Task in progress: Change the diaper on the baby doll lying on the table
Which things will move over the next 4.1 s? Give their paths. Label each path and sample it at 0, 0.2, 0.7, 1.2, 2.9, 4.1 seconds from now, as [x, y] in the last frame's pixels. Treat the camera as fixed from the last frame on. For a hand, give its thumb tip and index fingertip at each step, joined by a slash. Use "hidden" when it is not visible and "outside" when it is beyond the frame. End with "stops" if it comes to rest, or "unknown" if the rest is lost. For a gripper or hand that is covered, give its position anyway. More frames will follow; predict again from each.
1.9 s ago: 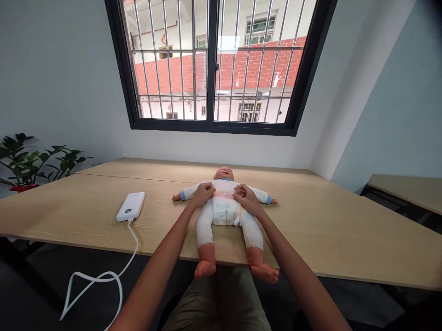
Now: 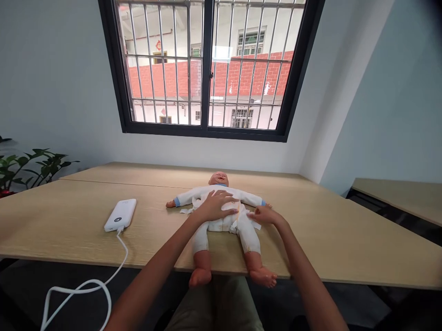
left hand: [235, 210]/[237, 202] [240, 219]/[241, 210] [231, 209]/[230, 207] [193, 212]/[186, 213] unknown
right hand: [247, 219]/[259, 221] [250, 222]/[261, 226] [226, 199]/[231, 205] [223, 199]/[226, 206] unknown

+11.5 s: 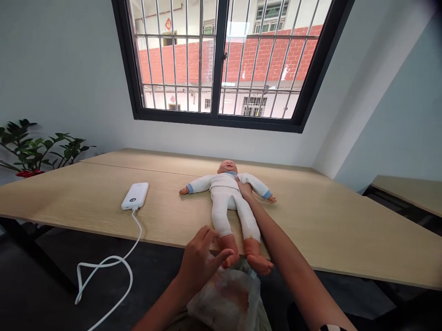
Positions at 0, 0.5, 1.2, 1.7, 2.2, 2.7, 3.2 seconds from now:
white disposable diaper: [224, 299] [224, 299] [207, 281] [205, 301] [221, 314] outside [223, 330]
left hand: [232, 250]/[221, 244] [218, 256]/[220, 254] [191, 267]/[188, 268] outside/[210, 316] [172, 281]/[172, 277] outside outside

